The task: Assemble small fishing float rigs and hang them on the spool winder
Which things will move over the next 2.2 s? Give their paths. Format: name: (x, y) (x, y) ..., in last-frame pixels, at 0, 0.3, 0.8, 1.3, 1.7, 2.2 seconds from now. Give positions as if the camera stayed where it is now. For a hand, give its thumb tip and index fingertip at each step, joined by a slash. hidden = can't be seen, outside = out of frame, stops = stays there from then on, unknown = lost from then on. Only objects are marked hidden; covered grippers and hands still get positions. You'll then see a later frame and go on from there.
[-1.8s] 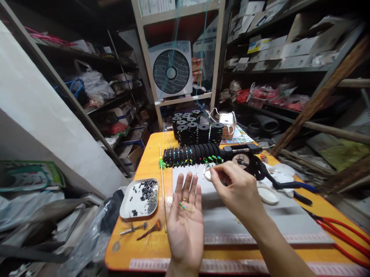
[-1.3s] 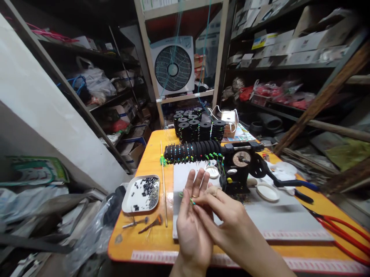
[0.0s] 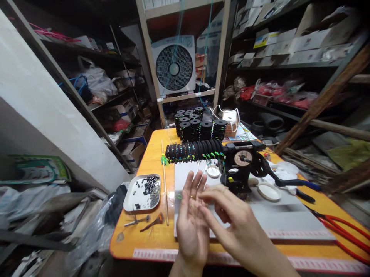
small green float rig: (197, 202) (192, 203) (204, 169) (201, 161) hidden hidden
left hand: (183, 190)/(191, 174) (179, 190)/(196, 174) (167, 190)/(173, 181) (166, 192)/(174, 183) (175, 183)/(171, 174) (222, 164)/(216, 162)
right hand: (206, 205)/(200, 200) (203, 206)/(198, 207) (210, 175)/(211, 179) (204, 164)/(207, 171) (233, 176)/(226, 166) (235, 154)/(215, 141)

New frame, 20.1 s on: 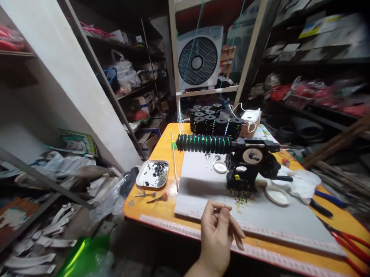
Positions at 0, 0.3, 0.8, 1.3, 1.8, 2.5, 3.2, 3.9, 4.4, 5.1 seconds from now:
thin wooden stick: (175, 162) (175, 162) (175, 162) (172, 150) (159, 166) stops
left hand: (225, 205)/(228, 214) (221, 211)/(226, 220) (218, 209)/(229, 220) (215, 206)/(228, 215) (218, 206)/(227, 216) (222, 207)/(231, 216) (219, 210)/(223, 219) (224, 217)/(226, 227) (224, 227)/(225, 236) (206, 181)/(208, 173)

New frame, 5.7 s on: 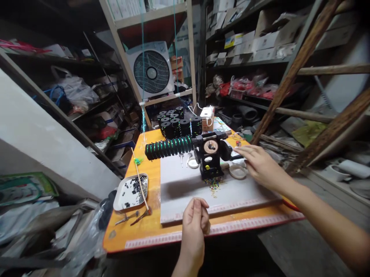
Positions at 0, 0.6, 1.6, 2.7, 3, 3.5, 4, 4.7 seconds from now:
left hand: (198, 198)/(205, 209) (188, 162)/(195, 171) (190, 166)/(197, 172) (193, 182)/(201, 194) (191, 179)/(200, 192) (191, 181)/(199, 192) (163, 194)/(169, 198) (193, 170)/(196, 179)
right hand: (245, 162)/(235, 154) (252, 158)/(241, 153) (250, 156)/(243, 150) (250, 152)/(242, 146) (247, 149)/(240, 143) (201, 171)/(193, 163) (180, 167)/(185, 176) (202, 209)/(204, 218)

